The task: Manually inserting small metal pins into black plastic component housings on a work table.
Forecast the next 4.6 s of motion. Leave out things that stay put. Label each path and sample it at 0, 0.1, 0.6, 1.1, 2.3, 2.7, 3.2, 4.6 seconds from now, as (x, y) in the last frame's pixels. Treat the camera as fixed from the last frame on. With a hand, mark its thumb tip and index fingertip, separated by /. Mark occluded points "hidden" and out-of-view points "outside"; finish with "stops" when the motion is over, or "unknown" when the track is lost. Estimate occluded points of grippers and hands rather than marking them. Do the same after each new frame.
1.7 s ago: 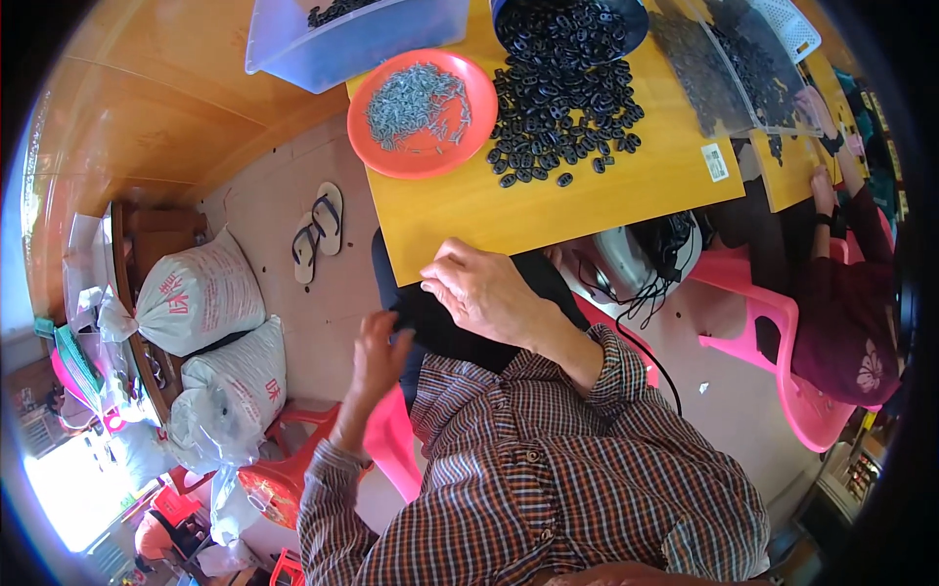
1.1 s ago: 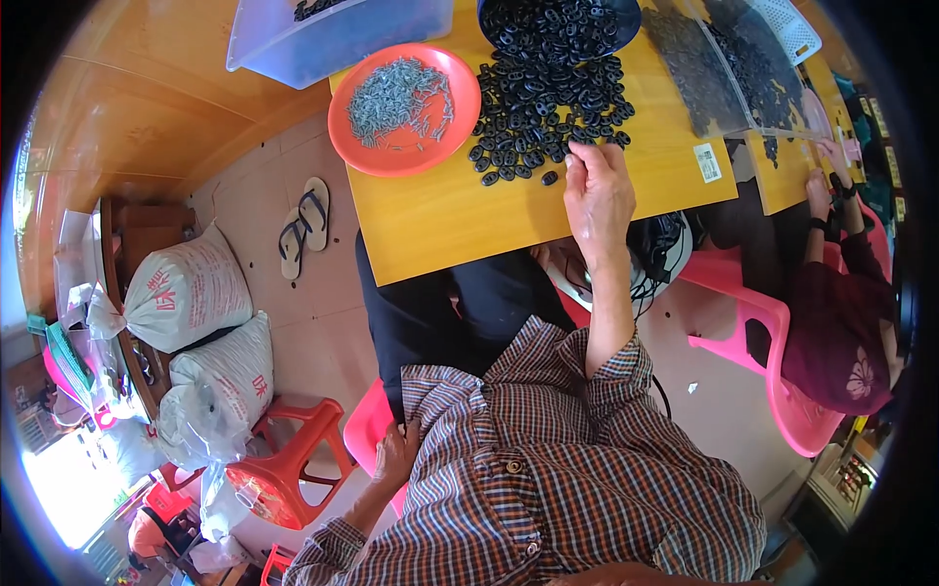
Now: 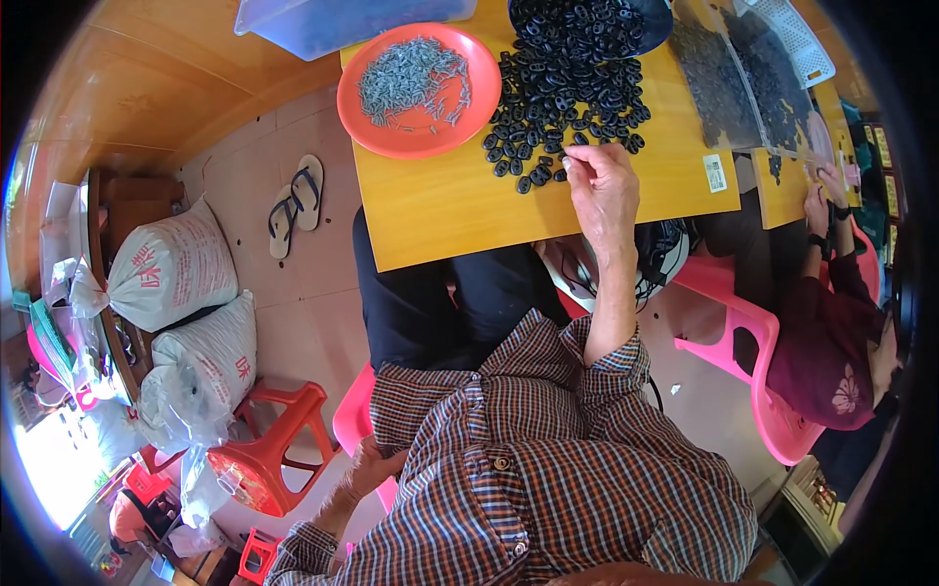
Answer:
black oval plastic housing: hidden hidden (567, 155) (568, 158) (550, 182) (547, 173) (490, 212) (488, 206)
left hand: (410, 451)/(415, 438) (409, 455)/(415, 447) (399, 462)/(407, 453) (413, 454)/(409, 443) (406, 411)/(379, 384) (432, 317)/(426, 295) (479, 220)/(487, 214) (427, 157)/(395, 127)
right hand: (577, 161)/(577, 153) (581, 166)/(582, 158) (572, 164)/(575, 153) (578, 159)/(573, 152) (558, 186)/(553, 176) (553, 183)/(548, 169) (500, 218)/(495, 204) (495, 212)/(496, 211)

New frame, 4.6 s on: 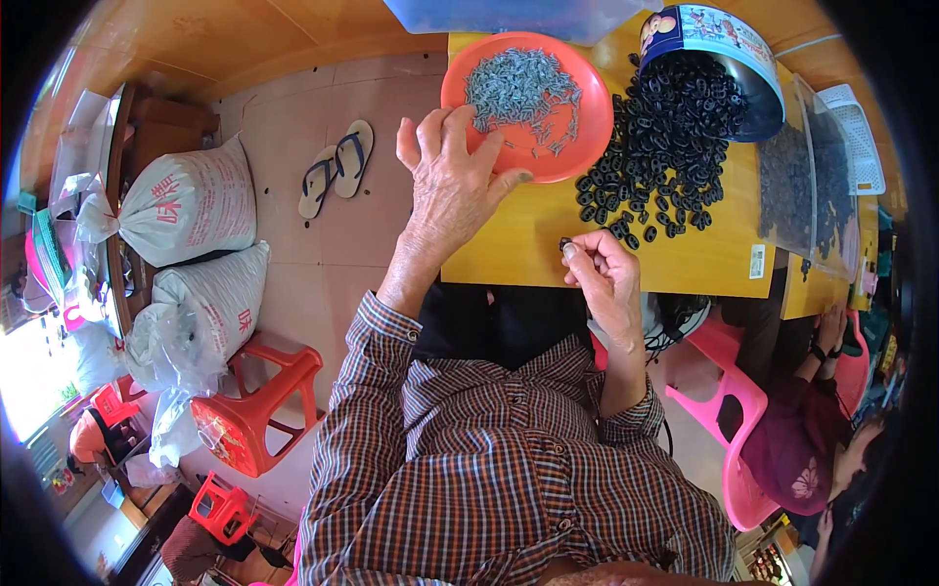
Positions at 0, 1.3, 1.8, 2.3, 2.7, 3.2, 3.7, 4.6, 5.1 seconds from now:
black oval plastic housing: (565, 243) (576, 243) (569, 244) (563, 239) (562, 239) (560, 239) (556, 248) (635, 246) (610, 245)
small metal pin: hidden hidden (556, 236) (556, 236) (556, 237) (556, 238) (553, 248) (585, 242) (602, 239)
left hand: (521, 178)/(497, 137) (496, 182)/(506, 172) (542, 232)/(550, 235) unknown
right hand: (570, 251)/(570, 250) (581, 250)/(577, 251) (575, 251)/(571, 256) (570, 246)/(566, 252) (569, 246)/(565, 252) (564, 249)/(563, 250) (562, 255)/(566, 261) (639, 251)/(634, 255) (614, 250)/(610, 255)

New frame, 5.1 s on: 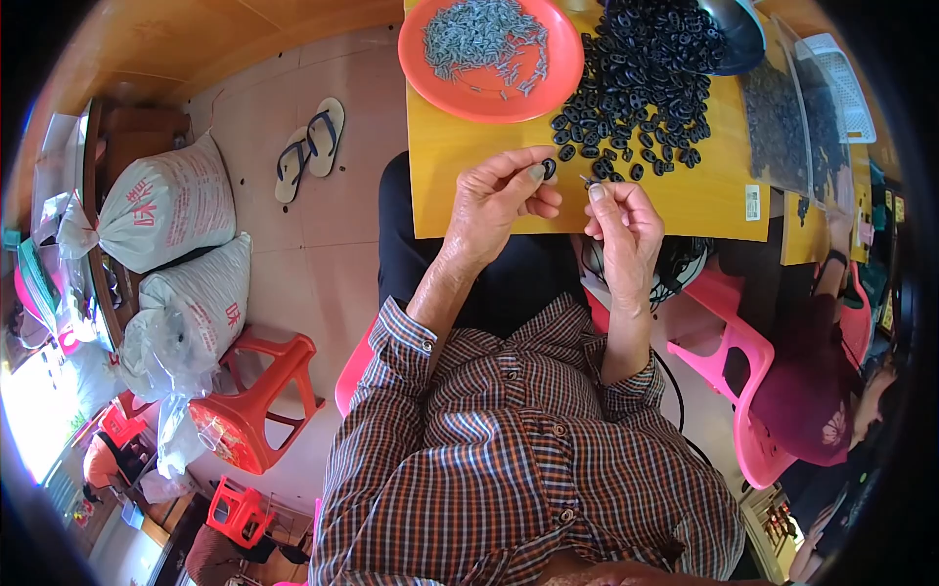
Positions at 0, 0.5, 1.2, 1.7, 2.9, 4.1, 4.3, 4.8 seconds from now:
black oval plastic housing: (593, 185) (577, 183) (568, 185) (568, 181) (560, 188) stops
small metal pin: (584, 179) (568, 179) (556, 181) (559, 178) (550, 186) hidden hidden hidden
left hand: (539, 171)/(550, 154) (540, 182)/(549, 166) (533, 181)/(538, 155) (542, 187)/(546, 168) (532, 190)/(539, 165) stops
right hand: (599, 190)/(594, 196) (584, 191)/(581, 197) (573, 193)/(571, 200) (575, 189)/(569, 191) (565, 195)/(565, 195) stops

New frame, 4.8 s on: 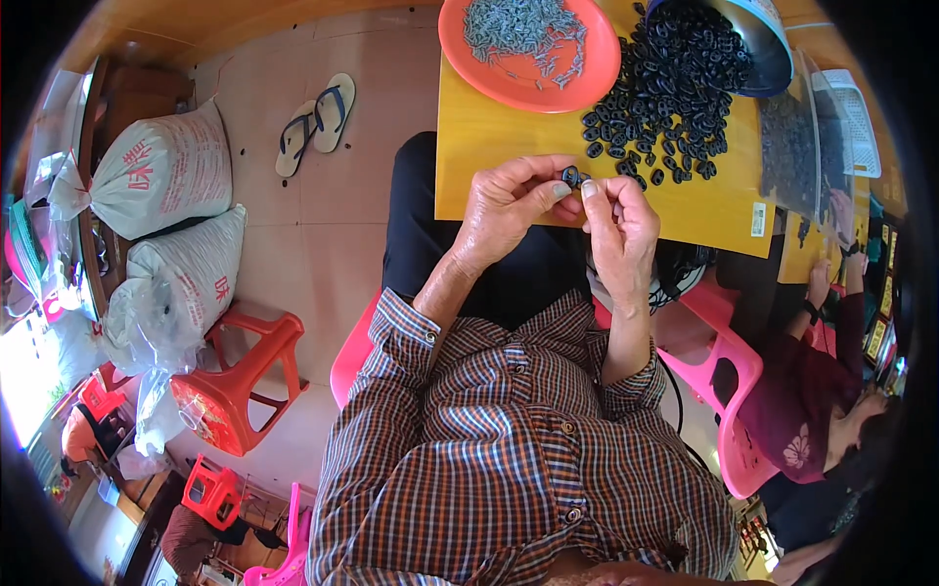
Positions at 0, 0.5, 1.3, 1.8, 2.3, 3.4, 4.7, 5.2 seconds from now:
black oval plastic housing: (584, 180) (583, 182) (581, 184) (580, 193) (576, 208) (495, 118) stops
black oval plastic housing: (571, 176) (571, 178) (570, 181) (571, 191) (571, 207) (494, 118) stops
black oval plastic housing: hidden hidden hidden hidden hidden (633, 157) (588, 179) (585, 183)
left hand: (561, 189)/(571, 160) (560, 188)/(570, 163) (560, 190)/(571, 169) (562, 198)/(574, 179) (566, 212)/(581, 195) (493, 125)/(488, 113) (575, 185)/(584, 167) (576, 186)/(580, 179)
right hand: (590, 186)/(588, 195) (591, 188)/(592, 196) (587, 190)/(589, 200) (587, 196)/(587, 203) (581, 208)/(583, 214) (645, 166)/(647, 158) (602, 184)/(596, 191) (601, 186)/(591, 185)

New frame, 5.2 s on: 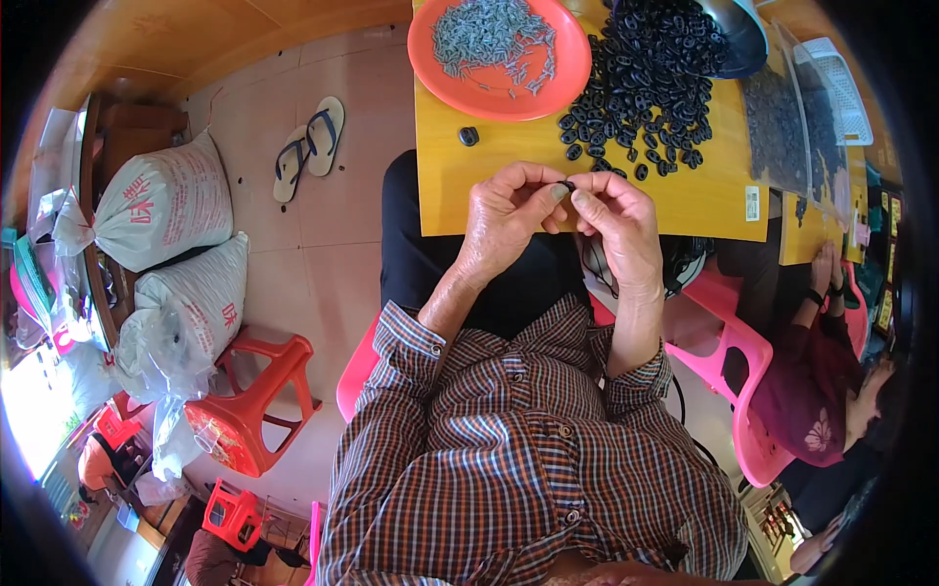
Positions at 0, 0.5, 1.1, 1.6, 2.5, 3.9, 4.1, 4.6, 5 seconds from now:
left hand: (558, 190)/(561, 183) (559, 183)/(559, 185) (534, 149)/(530, 136) (552, 125)/(531, 88) (534, 114)/(532, 107) (546, 182)/(548, 162) stops

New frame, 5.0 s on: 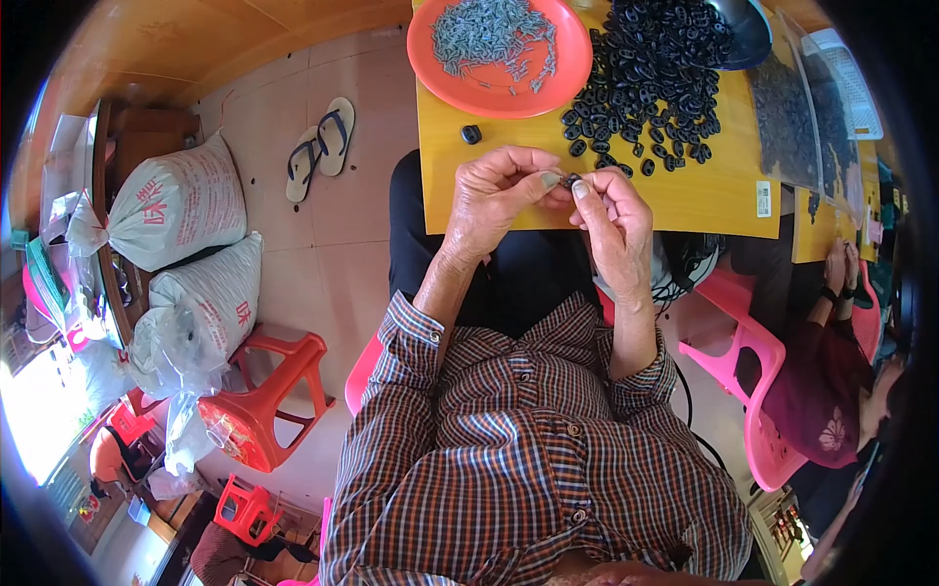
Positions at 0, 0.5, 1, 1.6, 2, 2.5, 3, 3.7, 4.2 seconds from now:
black oval plastic housing: (572, 180) (570, 180) (569, 186) (574, 177) (570, 178) (572, 177) (567, 176) (609, 177) (606, 178)
small metal pin: (563, 179) (563, 180) (563, 177) (563, 173) (564, 176) (566, 175) hidden hidden (597, 171)
left hand: (548, 176)/(553, 164) (548, 178)/(553, 164) (553, 185)/(556, 173) (550, 171)/(557, 168) (553, 172)/(556, 179) (554, 172)/(558, 176) (552, 181)/(556, 167) (577, 158)/(574, 145) (558, 147)/(562, 145)
right hand: (580, 189)/(578, 189) (579, 188)/(576, 191) (578, 193)/(587, 195) (580, 185)/(581, 193) (579, 185)/(583, 194) (578, 183)/(577, 192) (576, 187)/(570, 188) (614, 183)/(607, 184) (611, 185)/(604, 186)

